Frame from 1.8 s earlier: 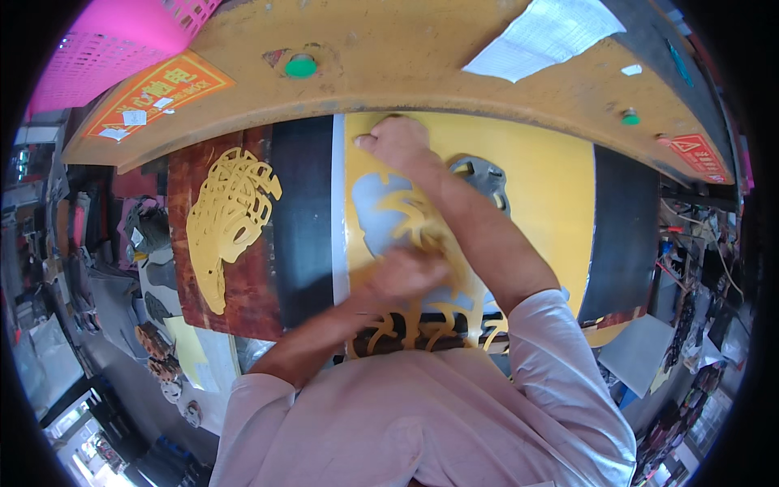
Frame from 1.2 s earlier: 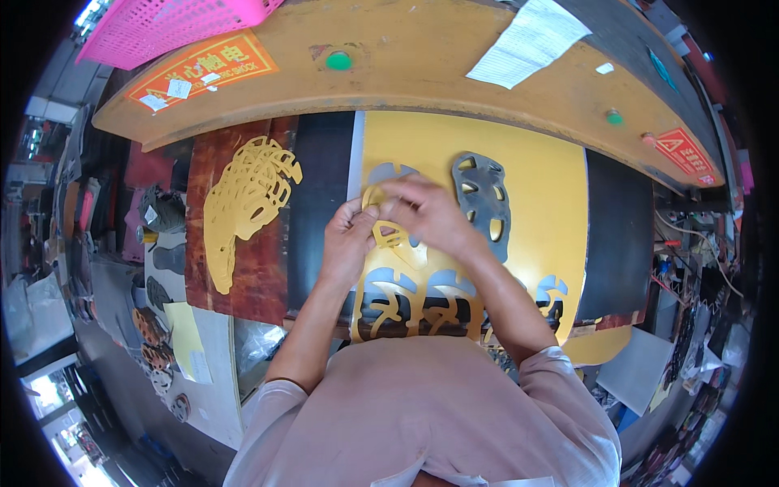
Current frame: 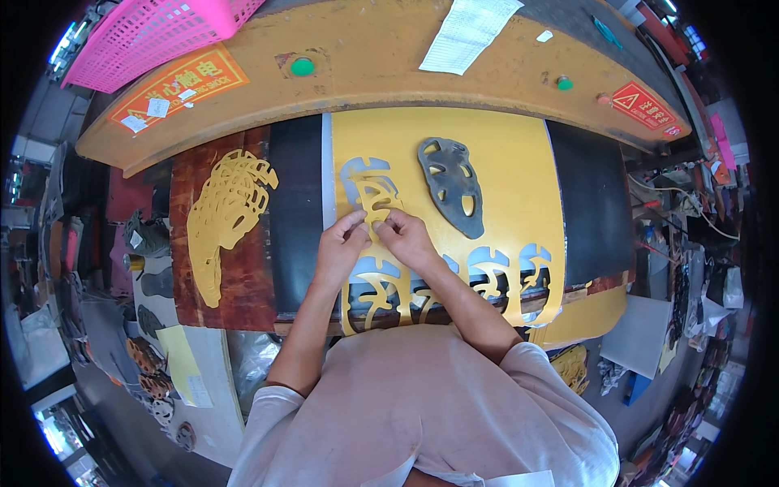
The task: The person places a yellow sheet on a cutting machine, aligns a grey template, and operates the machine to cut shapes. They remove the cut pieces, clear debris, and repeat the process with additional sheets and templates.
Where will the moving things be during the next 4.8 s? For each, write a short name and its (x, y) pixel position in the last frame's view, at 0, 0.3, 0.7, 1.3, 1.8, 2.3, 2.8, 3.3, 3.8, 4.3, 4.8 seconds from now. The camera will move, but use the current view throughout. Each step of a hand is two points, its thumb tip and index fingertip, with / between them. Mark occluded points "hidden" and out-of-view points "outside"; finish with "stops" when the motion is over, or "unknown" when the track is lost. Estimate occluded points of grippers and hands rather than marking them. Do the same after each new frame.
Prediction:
yellow cut-out shoe upper: (379, 203) (366, 206) (394, 231) (360, 219) (352, 224) (344, 241) (272, 314) (246, 197) (241, 202) (244, 205) (245, 212)
left hand: (366, 223)/(365, 216) (357, 223)/(360, 219) (403, 247)/(398, 228) (380, 234)/(388, 234) (365, 233)/(374, 240) (317, 248)/(323, 265) (246, 305)/(253, 300) (223, 197)/(222, 194) (267, 197)/(265, 188) (279, 191)/(269, 177) (282, 192)/(274, 182)
right hand: (378, 228)/(378, 225) (395, 221)/(395, 202) (408, 239)/(397, 234) (413, 220)/(412, 215) (416, 219)/(415, 215) (415, 219)/(414, 215) (419, 214)/(419, 208) (416, 217)/(417, 211) (407, 233)/(402, 226) (294, 182)/(294, 186) (278, 182)/(281, 179)

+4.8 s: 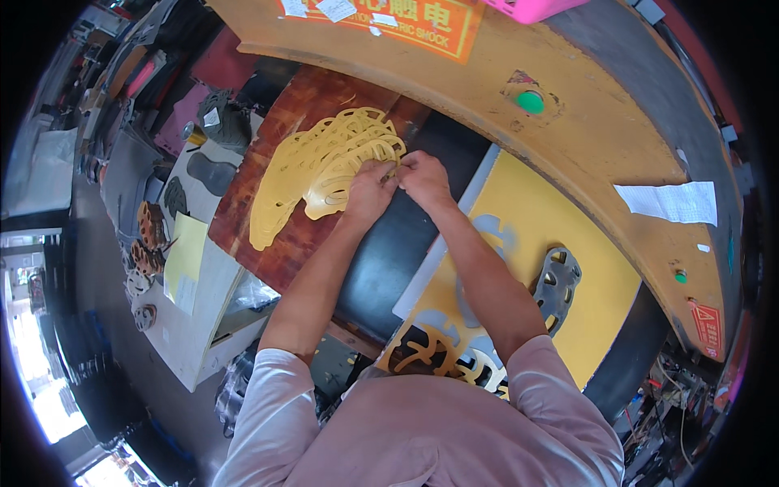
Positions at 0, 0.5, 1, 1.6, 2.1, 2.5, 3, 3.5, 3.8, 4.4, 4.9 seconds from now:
grey cutting die template: (556, 289) (556, 289) (556, 289) (540, 275) (531, 272) (531, 272) (531, 272) (531, 272) (531, 272) (531, 272) (467, 357)
large yellow sheet: (536, 278) (536, 278) (536, 278) (536, 278) (536, 278) (519, 352) (492, 350) (477, 380) (479, 372) (467, 396) (444, 413)
yellow cut-out shoe upper: (347, 174) (347, 172) (274, 332) stops
sliding cutting table with black mat: (481, 256) (481, 256) (481, 256) (481, 256) (492, 280) (492, 291) (491, 310) (470, 333) (470, 322) (451, 358) (426, 381)
left hand: (397, 181)/(395, 164) (395, 182)/(395, 182) (357, 291)/(362, 269) (456, 303)/(468, 295) (395, 329)/(401, 321) (401, 314)/(396, 313) (391, 303)/(386, 299) (385, 315)/(382, 310) (389, 315)/(386, 311) (359, 373)/(356, 374) (406, 421)/(402, 422)
right hand: (399, 168)/(401, 165) (402, 163)/(402, 156) (521, 283)/(541, 269) (509, 300)/(533, 285) (553, 347)/(562, 338) (530, 389)/(532, 381) (603, 447)/(592, 437) (539, 405)/(539, 407) (542, 404)/(541, 406) (493, 437)/(501, 434) (419, 410)/(444, 399)

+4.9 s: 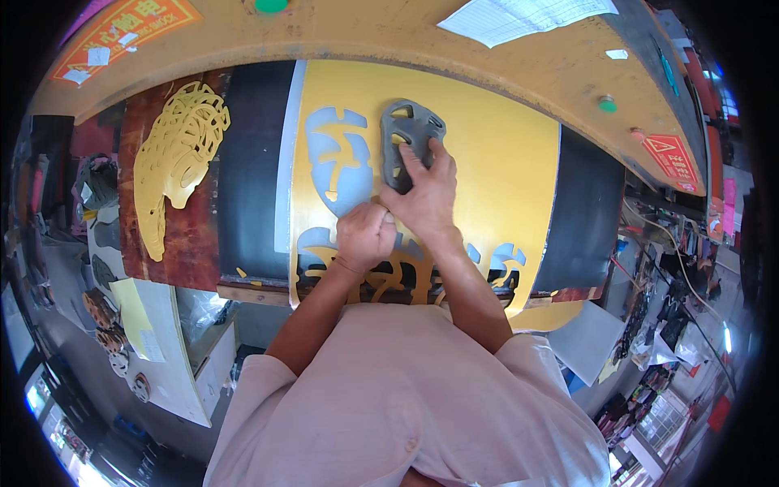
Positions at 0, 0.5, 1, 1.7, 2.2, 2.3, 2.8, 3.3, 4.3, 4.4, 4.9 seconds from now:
grey cutting die template: (410, 144) (458, 174) (497, 198) stops
yellow cut-out shoe upper: hidden (409, 191) (405, 192) (405, 205) (461, 310) (428, 279) (392, 255) (379, 300) (278, 282) (256, 272) (172, 233)
left hand: (386, 214)/(383, 219) (402, 210)/(396, 215) (387, 123)/(390, 143) (408, 169)/(390, 179) (445, 301)/(446, 298) (427, 248)/(429, 250) (364, 218)/(379, 229) (366, 237)/(374, 257) (239, 245)/(255, 230) (224, 236)/(242, 219) (159, 163)/(181, 152)
right hand: (391, 186)/(407, 145) (471, 195)/(464, 157) (484, 231)/(497, 200) (405, 126)/(408, 103) (400, 117)/(405, 93) (403, 114)/(406, 97) (402, 203)/(377, 189) (385, 229)/(372, 215) (317, 296)/(304, 271) (299, 289)/(288, 269) (206, 250)/(200, 220)

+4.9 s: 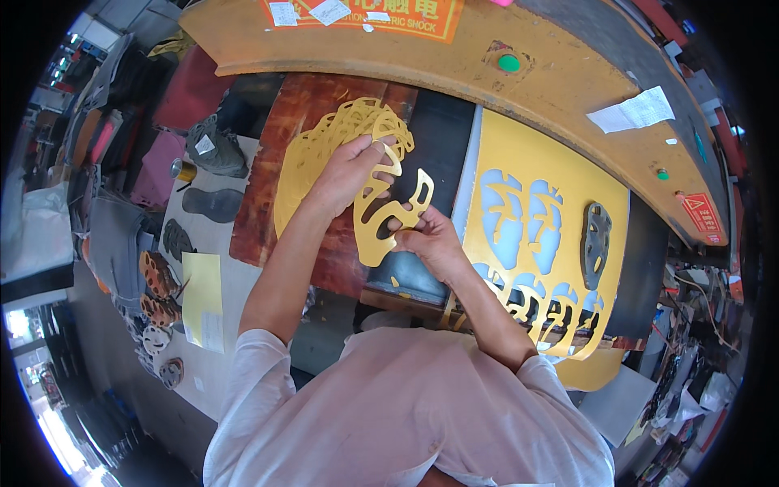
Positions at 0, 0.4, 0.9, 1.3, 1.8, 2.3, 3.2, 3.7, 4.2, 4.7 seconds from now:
grey cutting die template: (594, 243) (594, 243) (590, 237) (594, 235) (622, 357) (606, 354) (612, 321) (590, 281) (584, 232) (569, 225)
yellow cut-out shoe upper: (387, 205) (367, 159) (378, 157) stops
left hand: (381, 142)/(394, 143) (368, 134)/(355, 114) (430, 201)/(435, 177) (537, 274)/(546, 259) (536, 266)/(545, 252) (534, 263)/(543, 248) (543, 275)/(553, 261) (549, 263)/(550, 254) (504, 274)/(510, 267) (492, 283)/(497, 278)
right hand: (398, 232)/(396, 205) (372, 246)/(367, 231) (573, 264)/(592, 252) (586, 261)/(597, 244) (635, 372)/(632, 349) (616, 376)/(616, 350) (632, 342)/(623, 314) (622, 300)/(597, 273) (578, 257)/(585, 240) (572, 245)/(578, 234)

